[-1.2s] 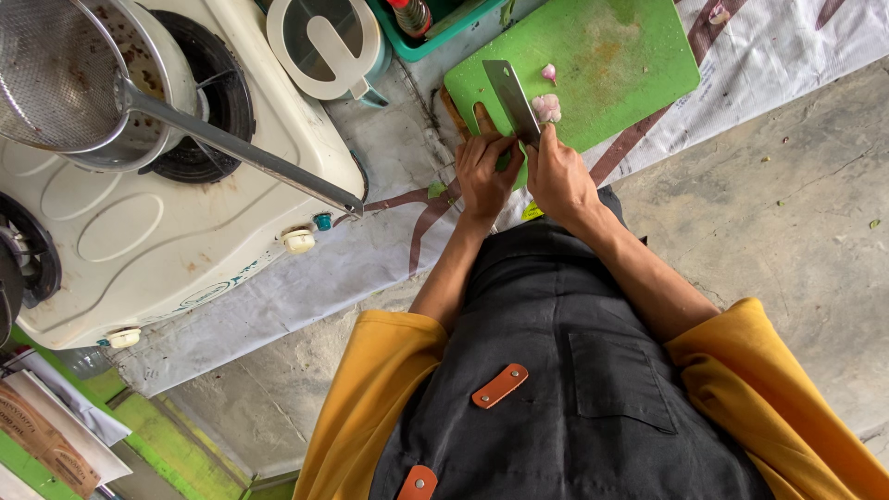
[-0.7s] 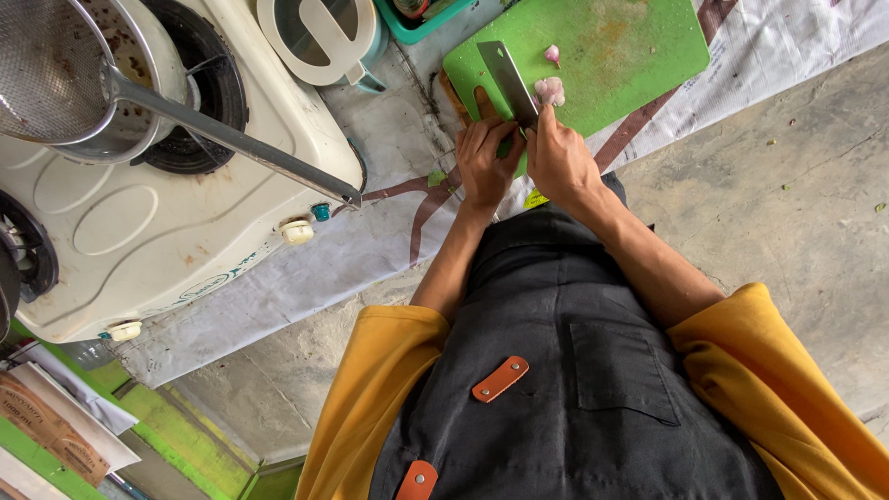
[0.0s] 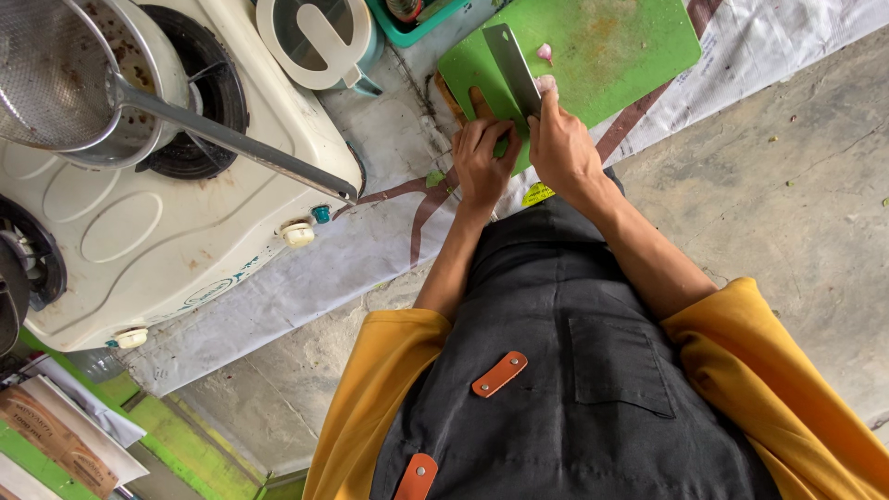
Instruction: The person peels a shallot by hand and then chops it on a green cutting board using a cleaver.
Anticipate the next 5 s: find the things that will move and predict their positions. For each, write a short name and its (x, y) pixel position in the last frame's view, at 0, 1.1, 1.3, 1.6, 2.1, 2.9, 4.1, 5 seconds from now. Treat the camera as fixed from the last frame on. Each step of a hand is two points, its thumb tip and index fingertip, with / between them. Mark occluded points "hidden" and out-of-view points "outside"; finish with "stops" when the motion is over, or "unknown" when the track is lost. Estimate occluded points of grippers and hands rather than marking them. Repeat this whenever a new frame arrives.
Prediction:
steel cleaver: (518, 81) (527, 81) (527, 79) (529, 78) (526, 78) (517, 100) (495, 126) (502, 126)
left hand: (515, 131)/(509, 123) (495, 129)/(507, 127) (504, 135)/(511, 136) (502, 133)/(498, 135) (480, 150)/(472, 142) (497, 104)/(494, 94) (480, 119)/(488, 154) (495, 124)/(497, 152)
right hand: (533, 120)/(548, 89) (534, 121)/(549, 107) (535, 120)/(548, 110) (535, 119)/(551, 104) (533, 117)/(548, 101) (549, 138)/(550, 107) (522, 181)/(498, 131) (510, 134)/(503, 76)

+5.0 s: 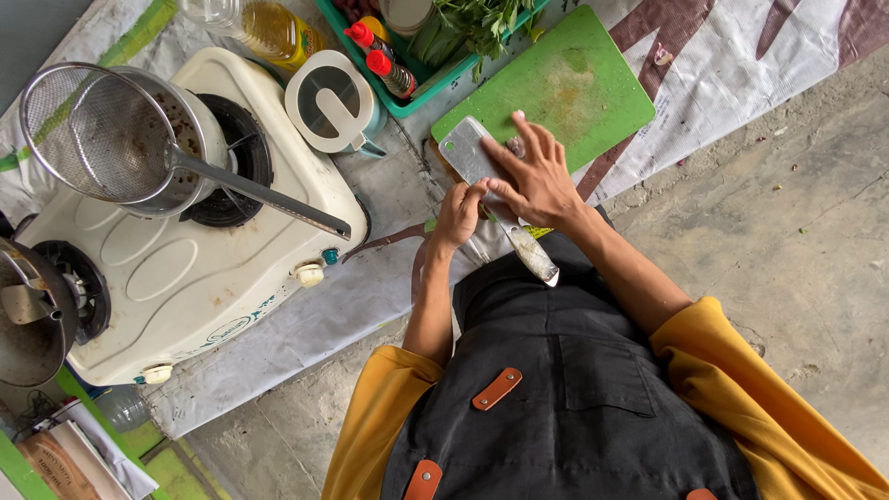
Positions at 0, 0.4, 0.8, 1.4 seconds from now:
steel cleaver: (488, 181) (493, 183) (499, 185) (552, 115)
left hand: (482, 179)/(487, 204) (486, 179)/(483, 203) (486, 177)/(478, 211) (543, 120)/(549, 149)
right hand: (491, 185)/(487, 141) (519, 166)/(519, 152) (520, 175)/(530, 172) (587, 158)/(611, 138)

